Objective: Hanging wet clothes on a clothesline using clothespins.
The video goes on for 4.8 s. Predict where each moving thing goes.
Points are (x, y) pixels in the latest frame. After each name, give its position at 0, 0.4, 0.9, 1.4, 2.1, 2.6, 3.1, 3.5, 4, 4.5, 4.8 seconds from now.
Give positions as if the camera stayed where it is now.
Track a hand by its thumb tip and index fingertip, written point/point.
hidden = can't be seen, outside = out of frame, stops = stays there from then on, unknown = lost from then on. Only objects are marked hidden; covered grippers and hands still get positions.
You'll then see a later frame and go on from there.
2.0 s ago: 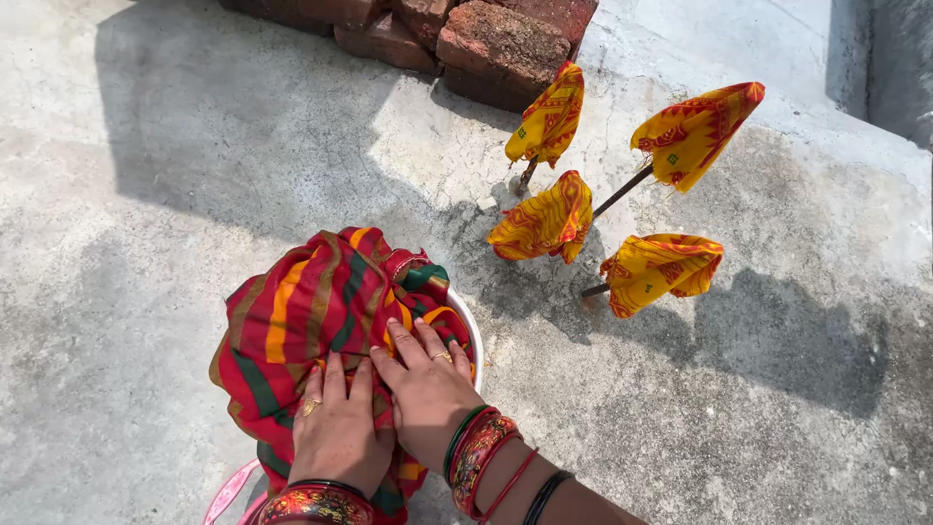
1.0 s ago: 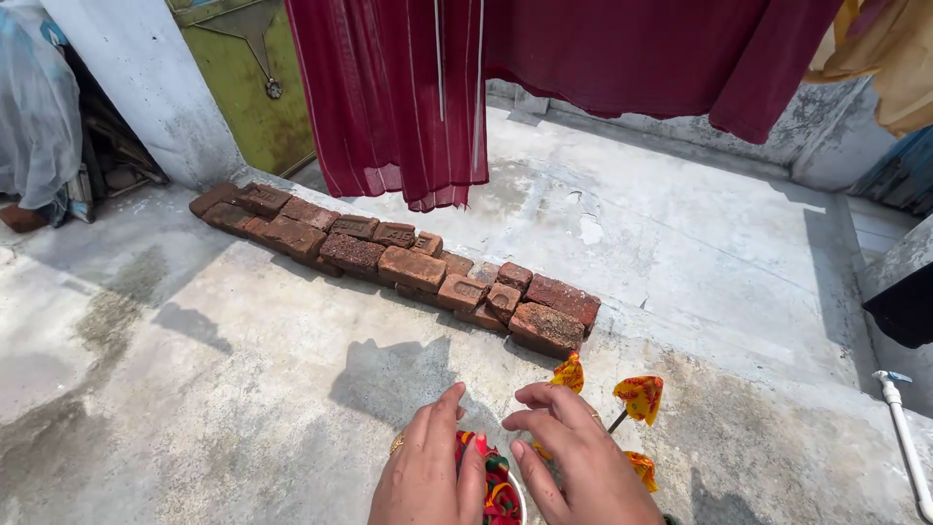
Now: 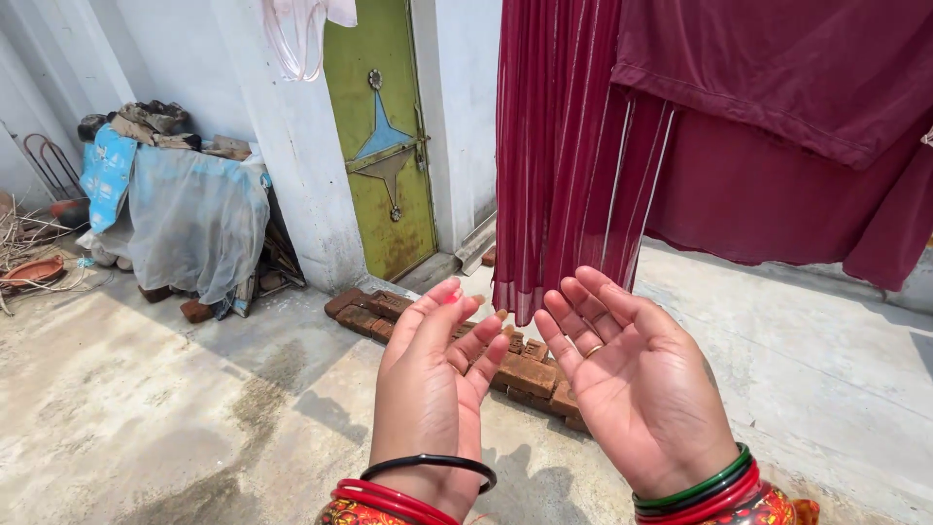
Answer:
left hand: (445, 296)/(454, 288) (378, 256)/(350, 215) (280, 149)/(298, 147) (238, 74)/(267, 79) (299, 73)/(308, 73) (307, 44)/(317, 44) (266, 14)/(272, 19) (263, 8)/outside outside outside outside
right hand: (617, 289)/(584, 280) (432, 259)/(445, 233) (356, 136)/(356, 151) (346, 52)/(329, 63) (339, 59)/(334, 69) (336, 40)/(335, 50) (276, 25)/(287, 27) (256, 16)/(266, 18) (268, 7)/outside outside outside

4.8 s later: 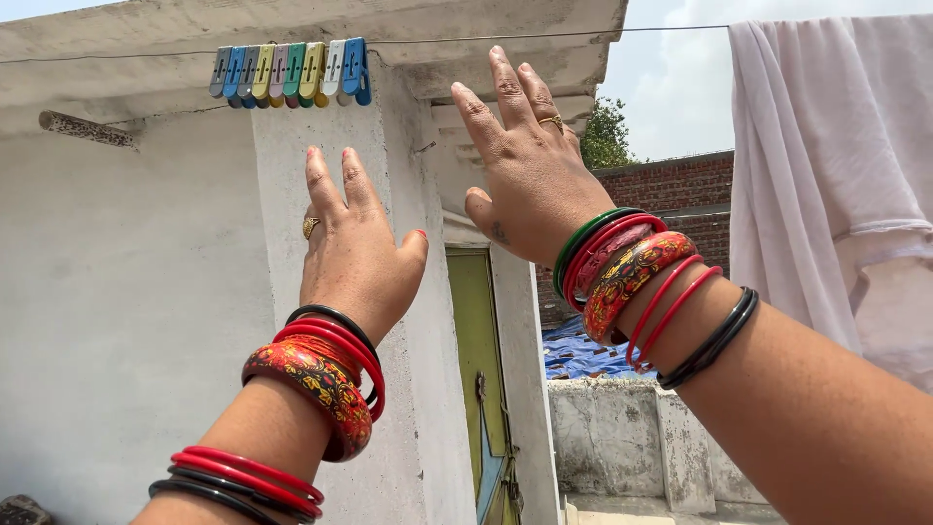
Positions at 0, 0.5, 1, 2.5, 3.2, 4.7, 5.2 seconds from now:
blue clothespin: (354, 69) (354, 69) (354, 69) (354, 69) hidden (428, 88) (449, 94)
left hand: (414, 235)/(338, 152) (455, 219)/(399, 148) (586, 164)/(534, 94) (533, 113)/(552, 30) (469, 138)/(474, 70) (441, 86)/(453, 85) (449, 94)/(456, 96)
right hand: (481, 196)/(463, 86) (482, 198)/(484, 154) (657, 123)/(666, 41) (620, 129)/(599, 30) (501, 159)/(493, 51) (452, 100)/(450, 125) (464, 131)/(464, 146)

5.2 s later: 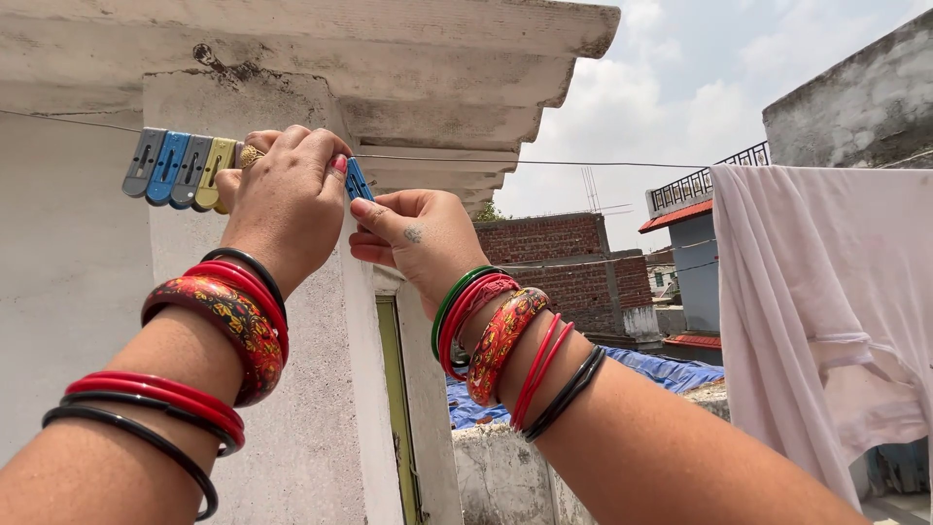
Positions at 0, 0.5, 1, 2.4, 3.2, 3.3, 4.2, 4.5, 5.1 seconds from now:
blue clothespin: (357, 182) (401, 182) (571, 171) (797, 168) (787, 192) (781, 194) (709, 175) (685, 180) (687, 186)
left hand: (336, 160)/(343, 161) (354, 143)/(333, 173) (399, 133)/(353, 161) (709, 171)/(709, 166) (690, 203)/(669, 214) (678, 197)/(661, 210) (598, 187)/(589, 192) (595, 193)/(582, 192) (578, 181)/(568, 186)
right hand: (354, 202)/(352, 215) (411, 205)/(410, 201) (570, 183)/(561, 155) (777, 173)/(760, 155) (764, 194)/(746, 183) (754, 195)/(735, 186) (674, 174)/(647, 162) (652, 179)/(627, 167) (645, 182)/(617, 170)

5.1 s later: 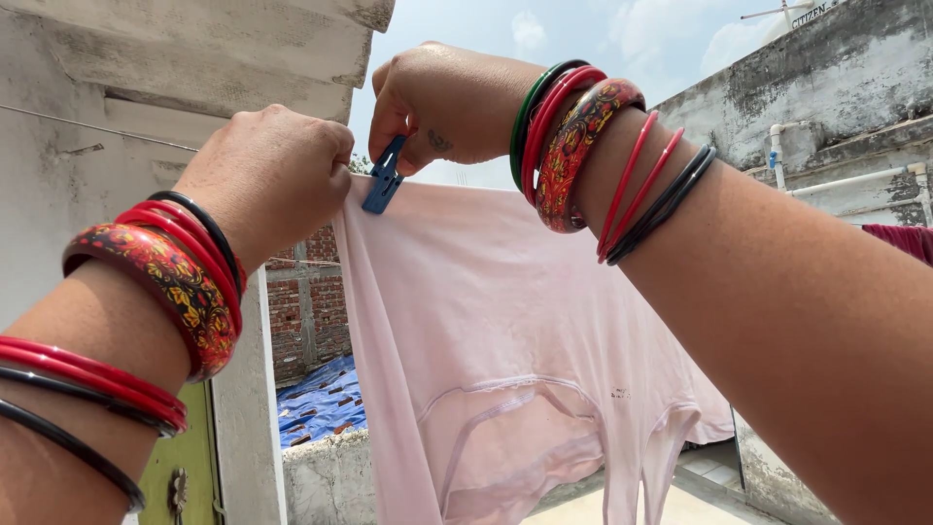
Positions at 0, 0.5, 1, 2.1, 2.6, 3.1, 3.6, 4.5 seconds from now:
blue clothespin: (383, 176) (395, 184) (380, 171) (304, 130) stops
left hand: (329, 167)/(328, 174) (356, 193)/(357, 182) (350, 180)/(334, 177) (179, 186)/(186, 133) (100, 180)/(117, 118) outside outside outside
right hand: (401, 174)/(373, 159) (414, 180)/(389, 168) (379, 146)/(364, 138) (111, 105)/(92, 60) (53, 68)/(100, 92) (53, 142)/(99, 149) (18, 192)/outside outside

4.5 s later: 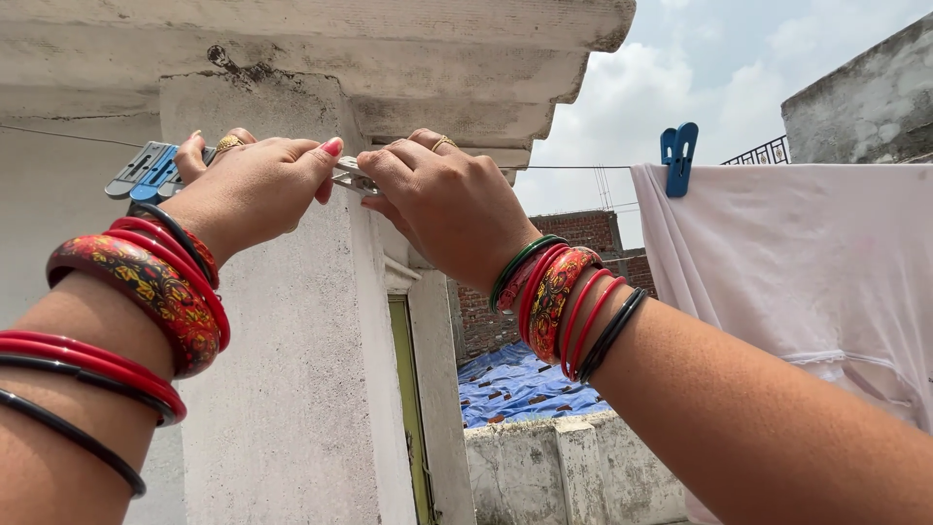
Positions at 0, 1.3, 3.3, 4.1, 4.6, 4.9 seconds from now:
white clothespin: (354, 176) (523, 105) (631, 149) (649, 151) (649, 149) (660, 145)
left hand: (320, 151)/(327, 207) (340, 154)/(311, 160) (272, 137)/(284, 130) (293, 161)/(310, 128) (385, 149)/(421, 94) (585, 112)/(626, 57)
right hand: (367, 202)/(366, 156) (522, 105)/(523, 101) (649, 142)/(639, 153) (676, 145)/(661, 152) (675, 143)/(665, 151) (684, 140)/(673, 146)

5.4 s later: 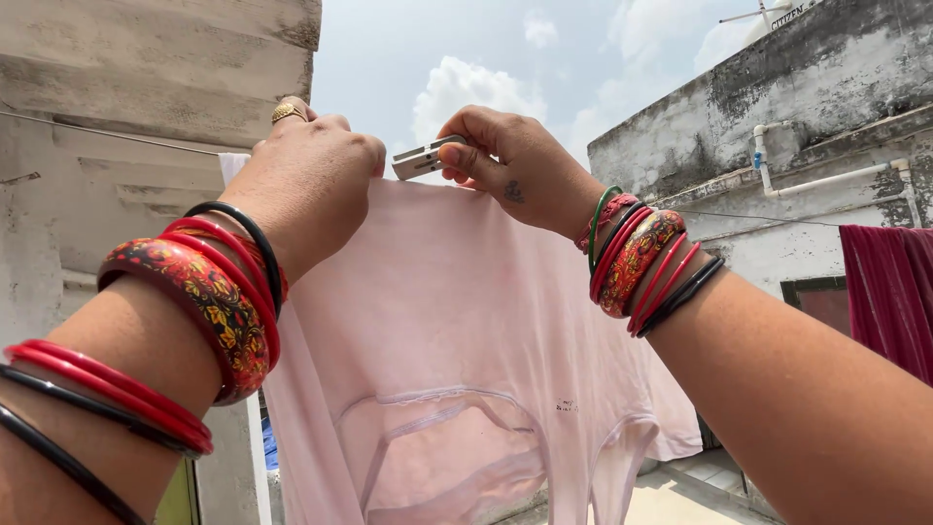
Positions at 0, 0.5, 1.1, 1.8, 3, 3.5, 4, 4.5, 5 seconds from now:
white clothespin: (424, 159) (455, 181) (457, 172) hidden (483, 119) hidden hidden hidden hidden
yellow clothespin: hidden hidden hidden (507, 135) (699, 174) (726, 156) (726, 157) (705, 165) (688, 161)
left hand: (333, 179)/(368, 165) (311, 180)/(358, 175) (340, 167)/(366, 154) (486, 43)/(510, 43) (609, 185)/(598, 170) (613, 164)/(581, 152) (649, 189)/(634, 178) (678, 191)/(666, 169) (694, 181)/(653, 175)
right hand: (436, 153)/(439, 156) (462, 174)/(466, 164) (450, 198)/(437, 127) (548, 123)/(492, 123) (712, 188)/(709, 154) (740, 169)/(736, 136) (736, 169)/(727, 142) (726, 175)/(716, 149) (751, 180)/(721, 155)

